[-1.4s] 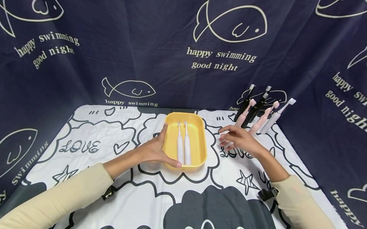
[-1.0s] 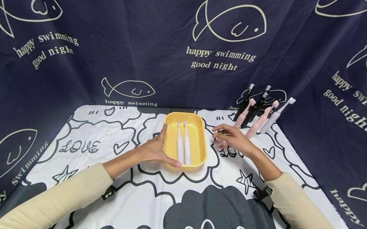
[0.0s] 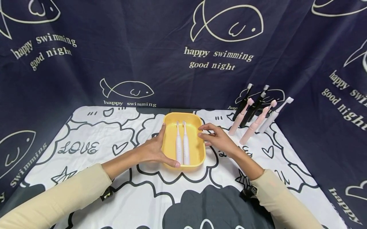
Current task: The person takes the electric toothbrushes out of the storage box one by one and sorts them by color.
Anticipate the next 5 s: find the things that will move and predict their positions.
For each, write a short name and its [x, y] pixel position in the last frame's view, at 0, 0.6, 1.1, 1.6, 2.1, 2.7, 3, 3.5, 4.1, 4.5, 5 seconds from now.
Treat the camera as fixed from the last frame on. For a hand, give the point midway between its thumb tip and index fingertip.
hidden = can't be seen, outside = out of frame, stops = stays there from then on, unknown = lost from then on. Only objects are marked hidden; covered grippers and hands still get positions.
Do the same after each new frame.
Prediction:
white electric toothbrush: [186, 144] [186, 144] [186, 144] [186, 144] [186, 144] [191, 144] [192, 143] [193, 141] [194, 139] [197, 135] [198, 133]
right hand: [202, 132] [195, 133] [192, 135] [190, 138] [188, 141] [192, 142] [193, 142] [194, 140] [196, 136] [199, 131] [200, 129]

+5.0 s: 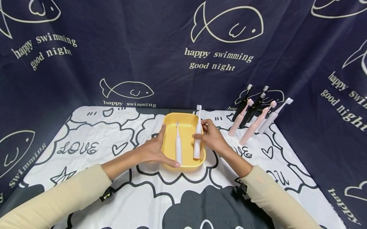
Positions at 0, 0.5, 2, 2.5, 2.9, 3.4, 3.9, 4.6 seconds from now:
white electric toothbrush: [198, 133] [198, 129] [203, 123] [206, 120] [211, 116] [217, 116] [221, 119] [226, 124]
right hand: [200, 129] [201, 127] [207, 121] [211, 117] [214, 114] [220, 114] [223, 118] [229, 122]

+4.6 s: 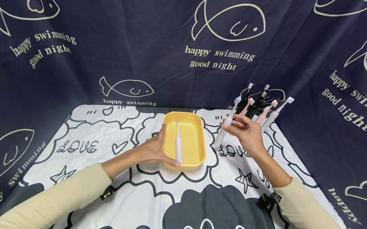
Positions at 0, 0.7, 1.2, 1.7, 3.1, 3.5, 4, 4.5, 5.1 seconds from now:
white electric toothbrush: [227, 123] [240, 124] [250, 126] [261, 124] [284, 123] [286, 122] [288, 123] stops
right hand: [230, 122] [242, 123] [254, 127] [264, 126] [289, 122] [291, 120] [291, 122] [292, 125] [287, 129]

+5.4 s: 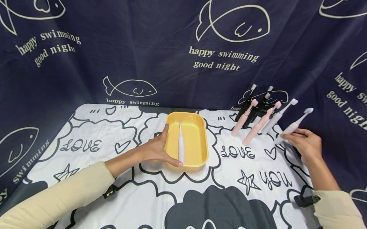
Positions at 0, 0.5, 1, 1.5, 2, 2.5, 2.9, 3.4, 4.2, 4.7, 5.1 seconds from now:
right hand: [289, 133] [290, 140] [283, 149] [273, 153] [258, 153] [246, 152] [239, 149] [230, 143] [217, 133] [207, 130] [202, 129]

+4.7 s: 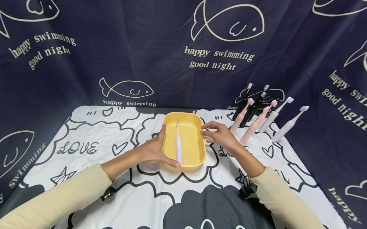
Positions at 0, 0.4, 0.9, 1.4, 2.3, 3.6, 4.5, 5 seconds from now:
white electric toothbrush: [179, 144] [179, 144] [179, 144] [179, 144] [179, 143] [183, 139] [197, 128] [205, 125]
right hand: [204, 130] [200, 128] [196, 123] [186, 130] [180, 142] [185, 134] [200, 122] [210, 120]

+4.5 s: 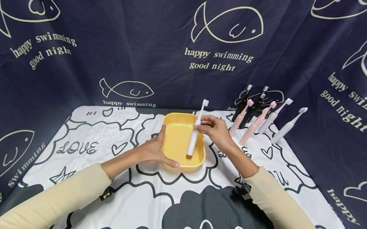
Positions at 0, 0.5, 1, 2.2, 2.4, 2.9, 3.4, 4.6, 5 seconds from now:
white electric toothbrush: [196, 128] [205, 126] [211, 124] [228, 124] [230, 125] [238, 127] [246, 128] [269, 128] [272, 128]
right hand: [200, 123] [209, 120] [216, 119] [232, 121] [234, 122] [243, 125] [251, 127] [274, 126] [277, 126]

